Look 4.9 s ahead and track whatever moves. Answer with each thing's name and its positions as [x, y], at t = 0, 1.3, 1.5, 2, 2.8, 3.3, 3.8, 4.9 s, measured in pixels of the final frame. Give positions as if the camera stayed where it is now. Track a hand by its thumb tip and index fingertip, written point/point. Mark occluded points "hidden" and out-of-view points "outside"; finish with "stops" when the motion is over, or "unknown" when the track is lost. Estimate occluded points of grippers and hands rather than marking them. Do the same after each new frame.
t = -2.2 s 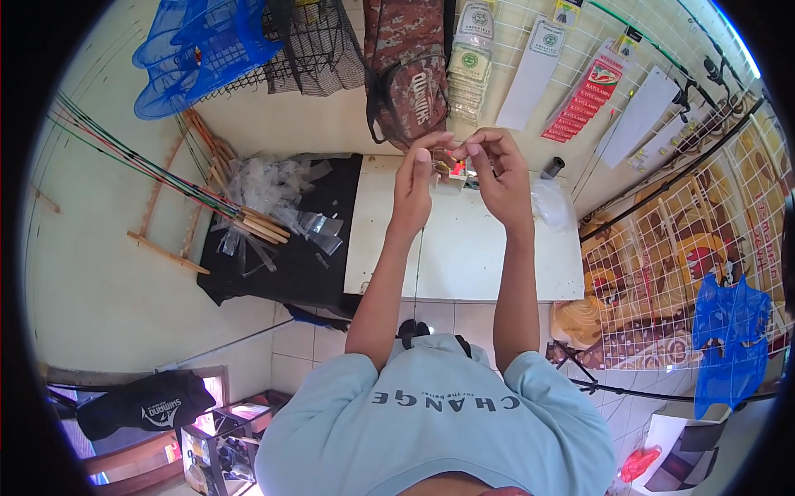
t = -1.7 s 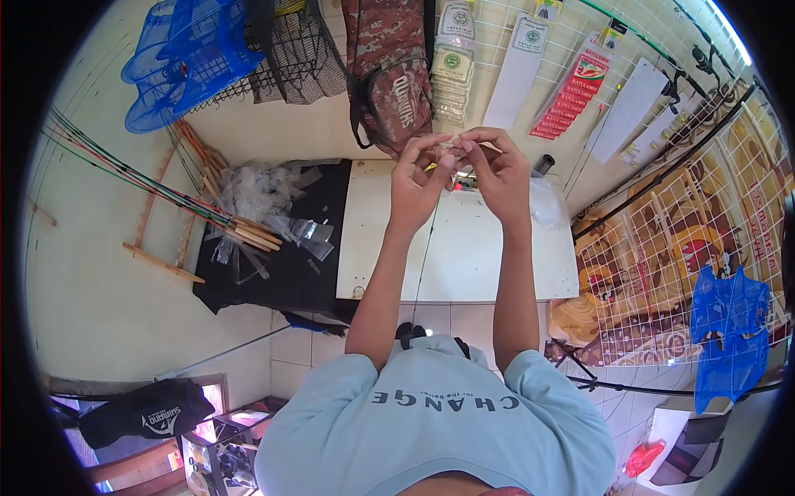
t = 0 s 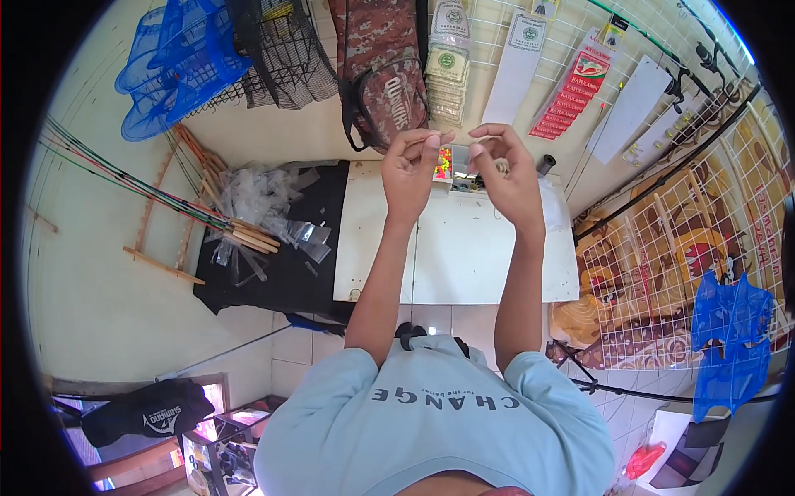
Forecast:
small red fishing float: hidden [450, 137] [443, 132] [438, 133] [430, 136] [436, 134] [429, 144] [429, 147]
right hand: [470, 155]/[472, 140] [452, 145]/[449, 126] [450, 145]/[447, 124] [450, 141]/[445, 124] [447, 146]/[443, 144] [461, 129]/[457, 124] [457, 135]/[449, 127] [463, 114]/[457, 104]

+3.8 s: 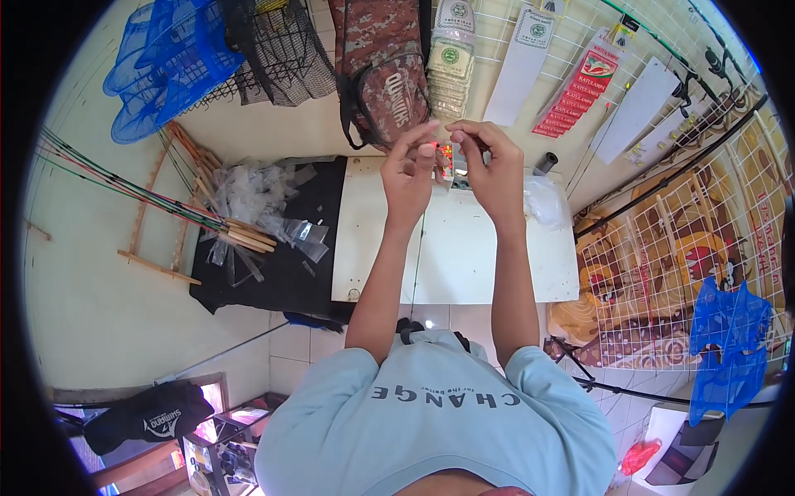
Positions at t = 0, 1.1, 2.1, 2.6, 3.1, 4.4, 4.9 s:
thin green fishing rod: [419, 260] [423, 259] [416, 255] [416, 246] [414, 245] [413, 255] [414, 257]
small red fishing float: [434, 145] [433, 148] [417, 141] [415, 145] [406, 142] hidden hidden
left hand: [430, 145]/[432, 126] [444, 147]/[446, 131] [430, 141]/[429, 134] [427, 144]/[429, 136] [417, 142]/[416, 132] [413, 150]/[420, 142] [422, 152]/[427, 133]
right hand: [463, 137]/[455, 128] [471, 115]/[464, 104] [472, 132]/[464, 109] [451, 138]/[448, 126] [459, 126]/[457, 118] [462, 115]/[459, 111] [442, 113]/[438, 106]

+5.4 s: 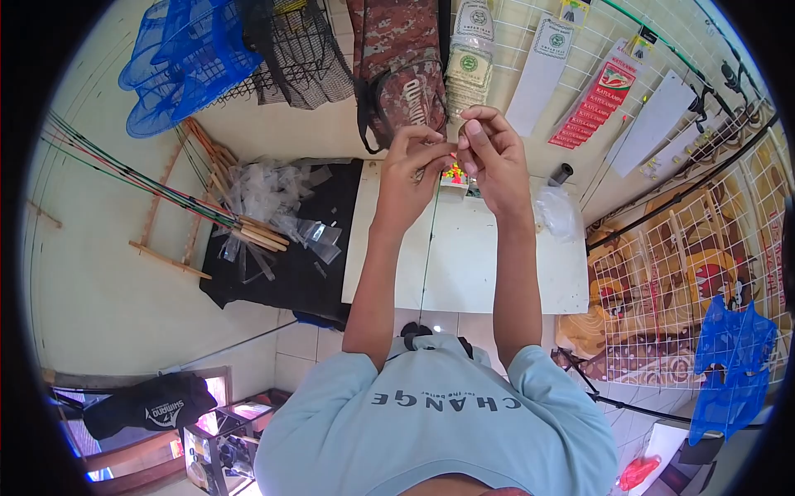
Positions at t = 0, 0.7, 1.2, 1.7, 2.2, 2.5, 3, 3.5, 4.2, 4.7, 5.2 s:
thin green fishing rod: [427, 264] [428, 258] [425, 254] [425, 251] stops
left hand: [444, 160]/[453, 145] [441, 158]/[444, 144] [442, 154]/[441, 142] [439, 151]/[439, 142] [437, 150]/[436, 139] [435, 149]/[434, 139] [436, 148]/[433, 137] [436, 149]/[434, 138] [437, 151]/[432, 138] [435, 149]/[430, 140] [431, 149]/[425, 142]
right hand: [472, 123]/[463, 116] [463, 129]/[461, 120] [459, 130]/[459, 121] [472, 133]/[461, 123] [454, 148]/[452, 137] [459, 135]/[458, 125] [452, 149]/[443, 126] [460, 137]/[455, 127] [444, 151]/[441, 135] [448, 148]/[447, 134] [449, 142]/[450, 133]

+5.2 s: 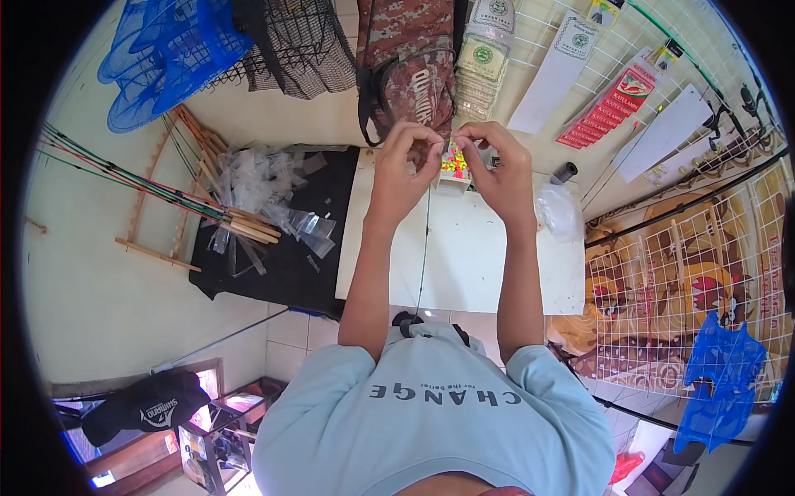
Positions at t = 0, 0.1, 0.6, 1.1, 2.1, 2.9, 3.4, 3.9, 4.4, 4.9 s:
left hand: [440, 149]/[435, 141] [439, 149]/[434, 140] [437, 151]/[430, 137] [433, 152]/[428, 137] [433, 159]/[425, 143] [432, 159]/[422, 142] [432, 160]/[426, 155] [437, 163]/[429, 151] [434, 160]/[430, 148] [437, 160]/[432, 145]
right hand: [462, 144]/[464, 134] [464, 142]/[466, 135] [500, 128]/[500, 122] [454, 158]/[451, 151] [445, 148]/[445, 141] [446, 150]/[443, 143] [451, 153]/[442, 145] [449, 156]/[443, 145] [455, 153]/[448, 144] [454, 149]/[449, 141]

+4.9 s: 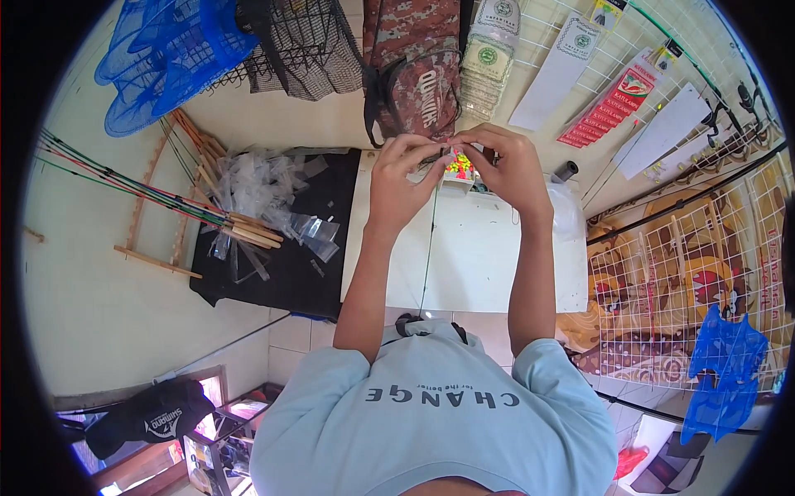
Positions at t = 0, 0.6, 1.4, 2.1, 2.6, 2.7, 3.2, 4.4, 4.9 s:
thin green fishing rod: [429, 258] [427, 258] [431, 266] [434, 275] [433, 274] [431, 273] [430, 275] [427, 286] [427, 282]
small red fishing float: [448, 141] [445, 142] [433, 144] [434, 155] [428, 157] [424, 154] [422, 152] [434, 144] [430, 137]
left hand: [446, 162]/[441, 147] [446, 159]/[441, 150] [447, 165]/[440, 160] [449, 178]/[440, 172] [447, 184]/[443, 174] [444, 183]/[440, 174] [443, 191]/[439, 174] [433, 228]/[430, 218] [433, 222]/[431, 213]
right hand: [464, 150]/[458, 143] [460, 149]/[456, 143] [462, 173]/[461, 165] [455, 178]/[456, 165] [458, 182]/[461, 179] [454, 189]/[460, 185] [439, 217]/[443, 213] [438, 221]/[439, 215] [449, 216]/[447, 212]

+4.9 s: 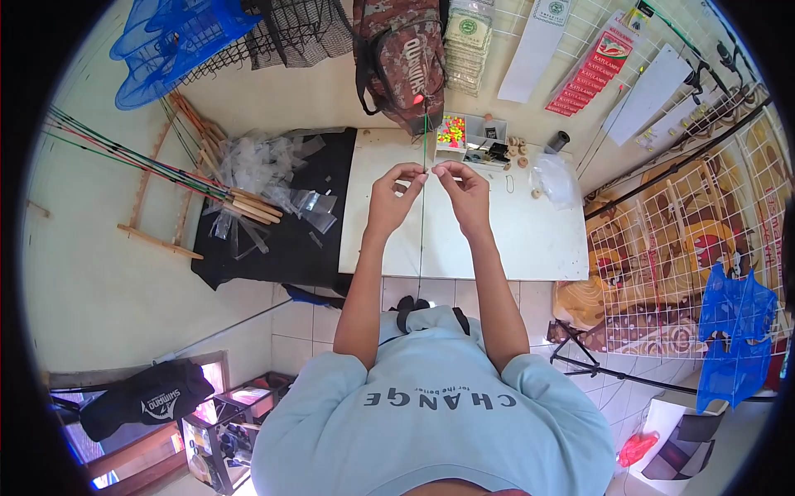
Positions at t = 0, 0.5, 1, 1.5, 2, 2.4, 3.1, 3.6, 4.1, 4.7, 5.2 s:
thin green fishing rod: [421, 239] [421, 239] [423, 241] [423, 243] [422, 243] [423, 241] [428, 248] [430, 250] [430, 250] [419, 255] [408, 253]
small red fishing float: [417, 99] [418, 100] [423, 105] [422, 105] [419, 105] [420, 106] [440, 129] [440, 129] [429, 118] [411, 108] [397, 99]
left hand: [424, 179]/[422, 172] [426, 185]/[420, 171] [428, 189]/[420, 173] [427, 190]/[421, 175] [423, 190]/[421, 185] [420, 187]/[421, 185] [423, 179]/[422, 177] [443, 205]/[437, 181] [437, 206]/[435, 196] [424, 198]/[418, 192] [414, 191]/[412, 185]
right hand: [439, 171]/[437, 169] [437, 172]/[437, 172] [435, 176]/[435, 177] [432, 181]/[433, 179] [430, 182]/[432, 182] [430, 183]/[431, 182] [433, 185]/[432, 176] [440, 182]/[440, 179] [444, 190]/[446, 188] [451, 207]/[452, 207] [458, 215]/[459, 217]

